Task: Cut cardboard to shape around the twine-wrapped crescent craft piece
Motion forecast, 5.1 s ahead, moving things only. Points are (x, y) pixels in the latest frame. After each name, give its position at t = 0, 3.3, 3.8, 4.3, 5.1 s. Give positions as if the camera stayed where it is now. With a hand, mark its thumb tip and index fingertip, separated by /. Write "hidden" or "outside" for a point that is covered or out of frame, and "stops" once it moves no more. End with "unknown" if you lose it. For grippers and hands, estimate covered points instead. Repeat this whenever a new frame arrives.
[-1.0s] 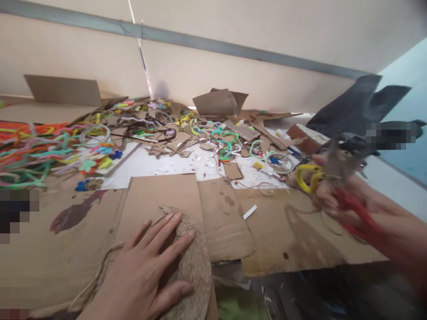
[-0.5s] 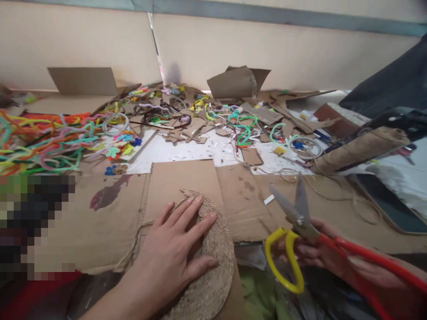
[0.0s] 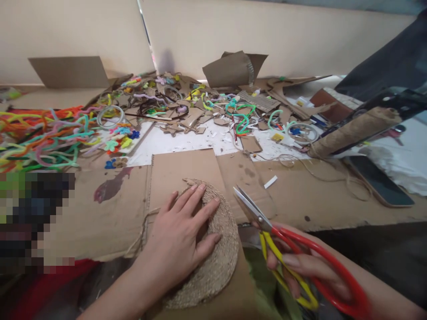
scissors with red and yellow handles: (277, 238) (258, 276) (261, 268) (259, 269) (264, 282)
cardboard sheet with twine crescent: (197, 244) (204, 286) (210, 276) (209, 281) (205, 282)
right hand: (281, 258)/(254, 232) (243, 300)/(245, 247) (245, 288)/(247, 243) (243, 295)/(245, 246) (256, 294)/(245, 257)

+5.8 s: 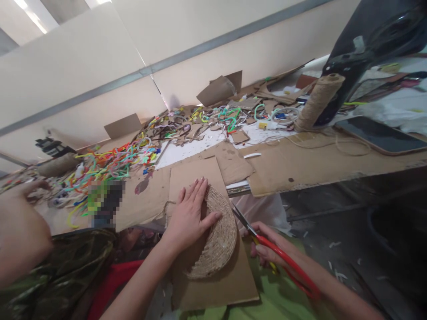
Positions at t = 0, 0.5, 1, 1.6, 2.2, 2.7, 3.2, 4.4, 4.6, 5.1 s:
scissors with red and yellow handles: (264, 242) (261, 243) (260, 253) (252, 249) (251, 247) (250, 237) (252, 233) (254, 230) (257, 242) (255, 246)
cardboard sheet with twine crescent: (209, 233) (207, 238) (204, 242) (205, 239) (205, 240) (205, 241) (204, 241) (203, 243) (200, 249) (200, 250)
right hand: (252, 242)/(245, 236) (250, 242)/(243, 239) (247, 249)/(240, 246) (238, 245)/(234, 241) (238, 244)/(236, 242) (233, 238)/(235, 235) (237, 233)/(238, 232) (237, 234)/(243, 235) (240, 247)/(244, 245) (239, 249)/(242, 244)

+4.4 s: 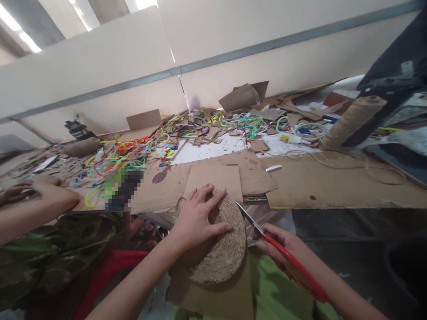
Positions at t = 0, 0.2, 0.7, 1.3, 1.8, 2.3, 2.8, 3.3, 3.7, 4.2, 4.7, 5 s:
scissors with red and yellow handles: (269, 241) (270, 253) (266, 257) (267, 260) (268, 265) (270, 269) (263, 259) (263, 259) (262, 250) (262, 245) (267, 258) (268, 258)
cardboard sheet with twine crescent: (213, 244) (210, 249) (210, 250) (208, 252) (209, 257) (208, 257) (209, 257) (209, 256) (209, 256) (209, 257) (210, 263) (210, 264)
left hand: (231, 228)/(224, 191) (231, 240)/(222, 195) (231, 241)/(221, 197) (231, 243)/(220, 198) (231, 248)/(221, 201) (230, 247)/(221, 201) (231, 247)/(221, 201) (231, 248)/(221, 201) (231, 249)/(221, 201) (231, 250)/(219, 205) (232, 260)/(222, 210) (232, 261)/(221, 211)
right hand: (252, 241)/(254, 243) (253, 255)/(254, 254) (250, 256)/(251, 252) (253, 259)/(253, 260) (253, 266)/(253, 264) (258, 269)/(258, 271) (245, 257)/(246, 255) (248, 252)/(246, 254) (245, 250)/(246, 249) (245, 246)/(247, 246) (249, 261)/(248, 257) (250, 263)/(252, 261)

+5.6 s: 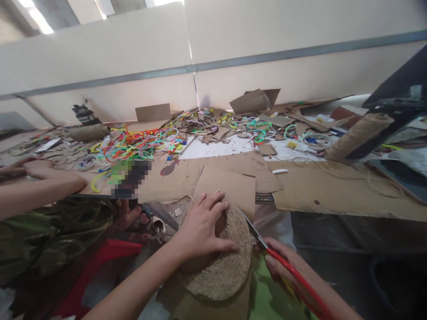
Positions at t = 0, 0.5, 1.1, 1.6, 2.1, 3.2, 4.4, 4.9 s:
scissors with red and yellow handles: (272, 254) (267, 246) (267, 246) (266, 243) (263, 238) (262, 213) (292, 177) (296, 178)
cardboard sheet with twine crescent: (216, 253) (216, 254) (215, 257) (215, 257) (216, 256) (218, 219) (215, 227) (215, 225)
left hand: (238, 253)/(229, 206) (238, 253)/(232, 207) (239, 260)/(233, 211) (238, 259)/(233, 213) (239, 261)/(234, 213) (231, 217)/(228, 181) (226, 195)/(219, 176) (226, 196)/(219, 175)
right hand: (260, 254)/(253, 252) (252, 242)/(250, 243) (250, 245)/(249, 244) (256, 242)/(252, 246) (251, 238)/(253, 244) (245, 211)/(252, 215) (291, 176)/(288, 169) (233, 210)/(236, 206)

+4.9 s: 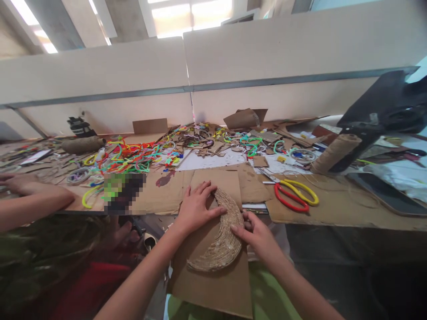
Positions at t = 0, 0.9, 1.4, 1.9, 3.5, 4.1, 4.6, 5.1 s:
scissors with red and yellow handles: (289, 192) hidden hidden hidden hidden hidden hidden (293, 182)
cardboard sheet with twine crescent: (213, 242) (244, 220) (239, 217) (241, 227) (218, 220) (205, 208) (202, 192) (198, 205)
left hand: (224, 210)/(217, 189) (238, 207)/(254, 188) (228, 200)/(229, 201) (226, 202)/(243, 196) (214, 194)/(219, 180) (192, 181)/(196, 173) (178, 175)/(176, 169) (183, 180)/(184, 171)
right hand: (232, 225)/(234, 220) (274, 217)/(259, 211) (269, 205)/(265, 199) (268, 200)/(269, 204) (260, 191)/(257, 164) unknown

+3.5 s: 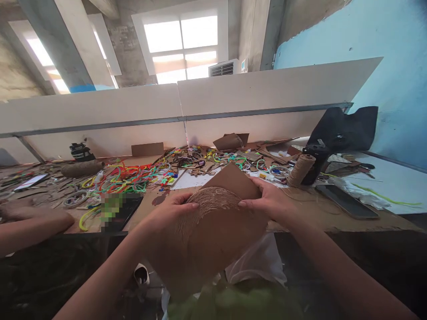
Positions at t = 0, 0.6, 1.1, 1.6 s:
cardboard sheet with twine crescent: (207, 229) (197, 221) (195, 207) (191, 219)
left hand: (202, 207)/(207, 196) (185, 197)/(189, 191) (173, 194)/(172, 188) (178, 197)/(179, 189)

